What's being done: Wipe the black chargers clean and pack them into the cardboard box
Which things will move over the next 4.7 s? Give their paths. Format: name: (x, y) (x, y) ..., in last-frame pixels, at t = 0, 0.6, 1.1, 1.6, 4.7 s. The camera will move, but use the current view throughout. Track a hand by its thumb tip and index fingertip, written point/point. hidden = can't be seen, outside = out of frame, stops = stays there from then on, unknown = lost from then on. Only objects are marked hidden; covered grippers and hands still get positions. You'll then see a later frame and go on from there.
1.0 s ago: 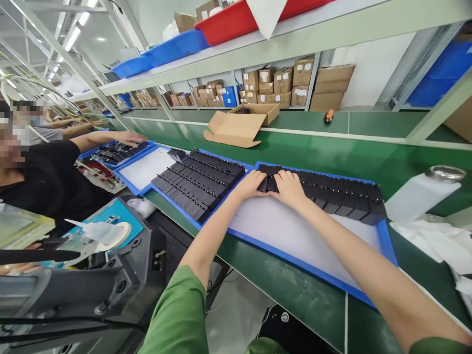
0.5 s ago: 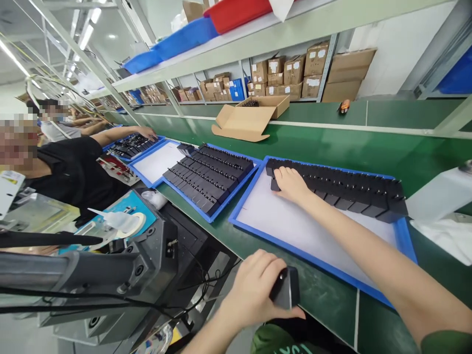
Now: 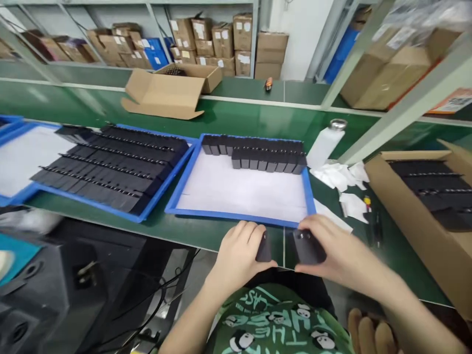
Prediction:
white wiping cloth: (330, 216) (335, 225) (347, 224) (371, 110) (410, 169)
white pump bottle with metal cap: (324, 146) (324, 146) (324, 146) (324, 146) (389, 168)
left hand: (275, 260)/(265, 231) (281, 273)/(268, 220) (276, 252)/(273, 224) unknown
right hand: (299, 261)/(300, 230) (338, 242)/(333, 224) (353, 220)/(352, 227) (390, 100)/(391, 109) (437, 158)/(408, 156)

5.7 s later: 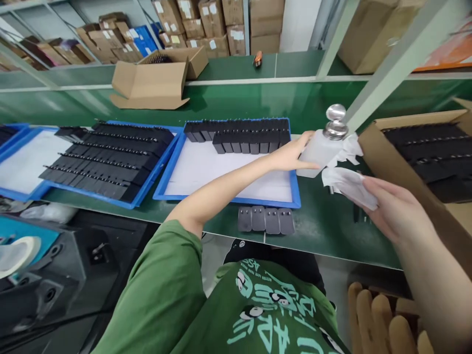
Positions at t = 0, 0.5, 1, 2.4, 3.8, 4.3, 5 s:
white wiping cloth: (350, 186) (240, 219) (245, 218) hidden (250, 217) (288, 216) (291, 206)
left hand: (321, 164)/(324, 131) (249, 233)/(241, 199) (254, 222)/(249, 191) (269, 235)/(267, 196) (249, 224)/(239, 191) (256, 237)/(240, 190) (275, 245)/(234, 207)
right hand: (366, 176)/(355, 177) (249, 246)/(234, 231) (258, 243)/(241, 230) unknown

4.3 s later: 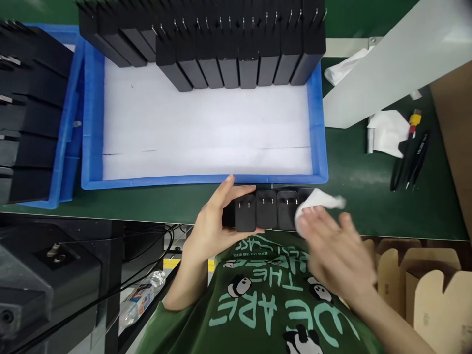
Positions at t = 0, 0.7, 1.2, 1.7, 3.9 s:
white wiping cloth: (316, 206) (325, 190) (310, 172) (223, 184) hidden
left hand: (262, 233)/(231, 174) (290, 239)/(224, 206) (296, 253)/(287, 249) (292, 247)/(311, 238) (262, 267)/(267, 228)
right hand: (324, 242)/(310, 232) (324, 211)/(325, 190) (322, 176)/(310, 163) (249, 190)/(219, 193) unknown

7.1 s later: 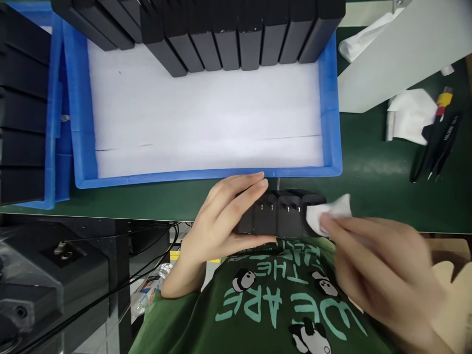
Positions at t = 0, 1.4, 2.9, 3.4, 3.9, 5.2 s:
row of four black chargers: (280, 214) (284, 214) (276, 214) (276, 214) (276, 214) (285, 205)
white wiping cloth: (328, 213) (303, 220) (256, 212) (242, 283) (290, 299) (321, 241)
left hand: (278, 239)/(272, 181) (285, 245)/(279, 187) (246, 192)/(245, 187) (229, 265)/(234, 254) (231, 262)/(224, 245) (297, 217)/(335, 183)
right hand: (343, 243)/(327, 224) (308, 238)/(297, 224) (353, 280)/(347, 300) (256, 287)/(245, 249) (333, 290)/(307, 274) (323, 254)/(305, 256)

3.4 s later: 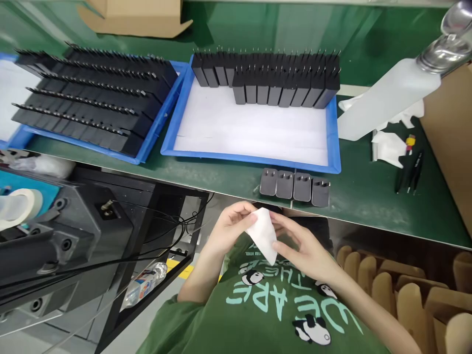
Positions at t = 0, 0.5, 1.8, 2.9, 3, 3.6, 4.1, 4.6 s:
white wiping cloth: (263, 233) (302, 218) (321, 206) (297, 190) (292, 198) (288, 193) (271, 198) (261, 192)
left hand: (257, 214)/(256, 218) (266, 197)/(261, 191) (307, 194)/(333, 166) (285, 188)/(307, 156) (284, 186)/(306, 155) (272, 195)/(275, 153) (267, 185)/(274, 151) (264, 181)/(273, 151)
right hand: (272, 241)/(266, 214) (330, 213)/(313, 215) (325, 216)/(312, 218) (310, 208)/(290, 195) (305, 211)/(283, 198) (297, 210)/(274, 194) (282, 212)/(259, 197) (276, 210)/(255, 193)

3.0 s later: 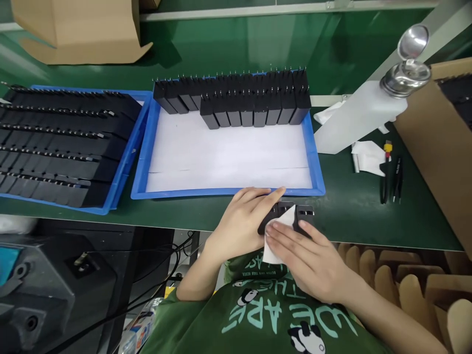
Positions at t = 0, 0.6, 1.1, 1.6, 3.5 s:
row of four black chargers: (286, 218) (271, 219) (276, 220) stops
white wiping cloth: (279, 236) (273, 232) (256, 240) (245, 235) (308, 231)
left hand: (269, 220)/(286, 190) (258, 233)/(252, 193) (251, 223)/(251, 192) (247, 219)/(250, 192) (279, 239)/(271, 186)
right hand: (293, 251)/(269, 239) (285, 252)/(258, 236) (269, 258)/(243, 242) (262, 257)/(238, 237) (325, 250)/(321, 226)

